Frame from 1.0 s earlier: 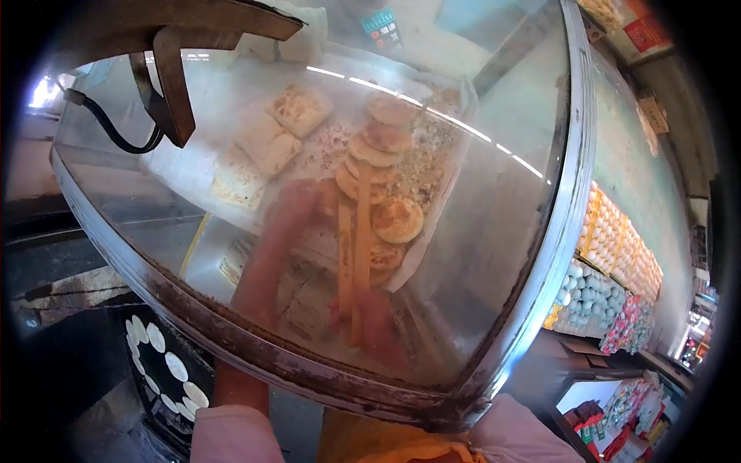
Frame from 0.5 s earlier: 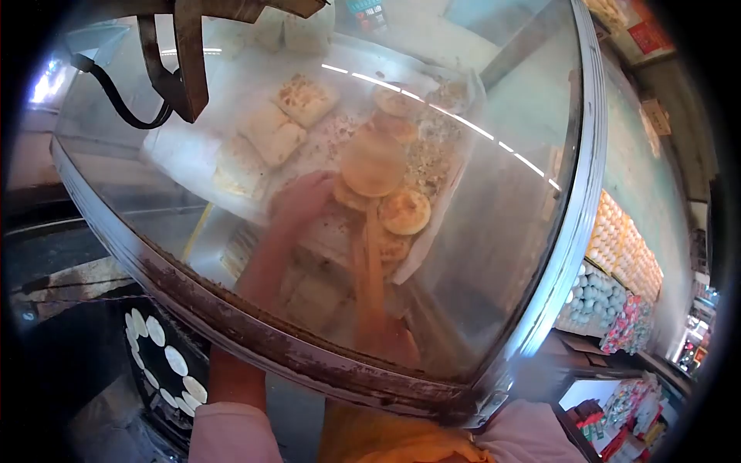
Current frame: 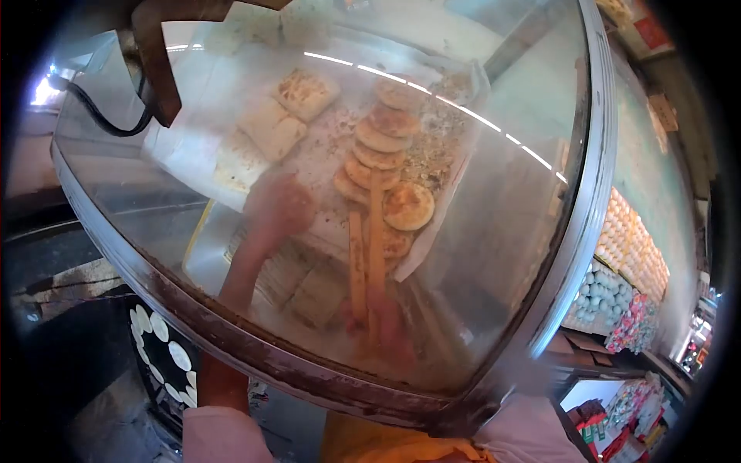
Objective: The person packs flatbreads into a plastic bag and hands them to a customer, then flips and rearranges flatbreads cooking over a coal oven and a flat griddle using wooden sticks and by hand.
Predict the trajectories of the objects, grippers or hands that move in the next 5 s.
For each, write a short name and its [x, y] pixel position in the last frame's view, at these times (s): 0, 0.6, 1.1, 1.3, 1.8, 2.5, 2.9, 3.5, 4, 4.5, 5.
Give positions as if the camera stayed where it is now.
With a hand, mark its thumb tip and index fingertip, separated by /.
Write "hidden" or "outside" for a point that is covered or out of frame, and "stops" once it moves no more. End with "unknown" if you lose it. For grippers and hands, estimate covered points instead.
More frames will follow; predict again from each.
wooden tongs: [367, 260] [370, 270] [345, 303] [349, 305] [387, 341] [381, 323] [349, 360] [234, 418] [238, 427] [392, 426] [331, 446]
black flat griddle plate: [162, 353] [162, 353] [162, 353] [162, 353] [162, 353] [162, 353] [162, 353] [162, 353] [162, 353] [162, 353] [183, 365]
left hand: [302, 198]/[305, 197] [335, 215]/[316, 182] [368, 203]/[346, 148] [378, 207]/[357, 149] [363, 199]/[314, 174] [332, 229]/[319, 213] [329, 376]/[330, 374] [273, 423]/[278, 418] [286, 443]/[290, 437] [271, 456]/[271, 452] [185, 432]/[177, 426]
right hand: [375, 289]/[351, 301] [373, 297]/[353, 304] [382, 326]/[366, 327] [385, 338]/[371, 336] [392, 366]/[385, 343] [389, 375]/[383, 359] [367, 388]/[360, 380] [254, 439]/[255, 426] [263, 444]/[259, 432] [398, 440]/[399, 436] [331, 457]/[338, 456]

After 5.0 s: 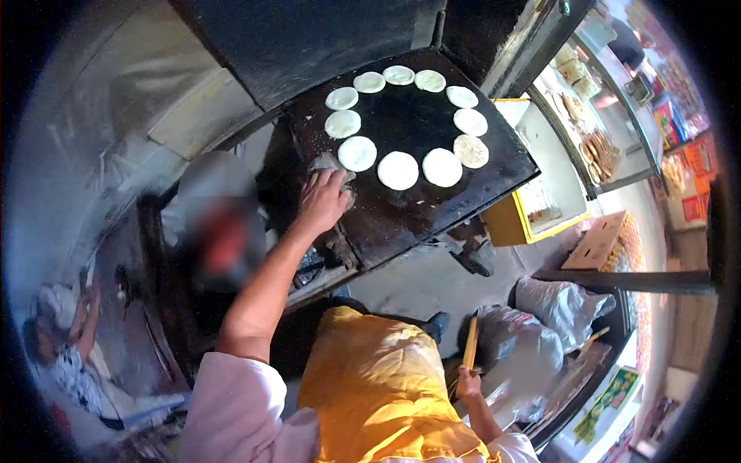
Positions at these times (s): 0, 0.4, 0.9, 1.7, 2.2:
wooden tongs: [470, 347] [419, 368] [395, 351] [434, 321] [462, 314]
black flat griddle plate: [405, 145] [405, 144] [406, 145] [323, 174] [283, 190]
left hand: [346, 193]/[342, 173] [350, 184]/[342, 179] [339, 187]/[335, 186] [238, 234]/[236, 231] [207, 261]/[206, 246]
right hand: [460, 367]/[459, 372] [406, 387]/[408, 391] [375, 368]/[376, 377] [419, 338]/[415, 343] [452, 332]/[447, 337]

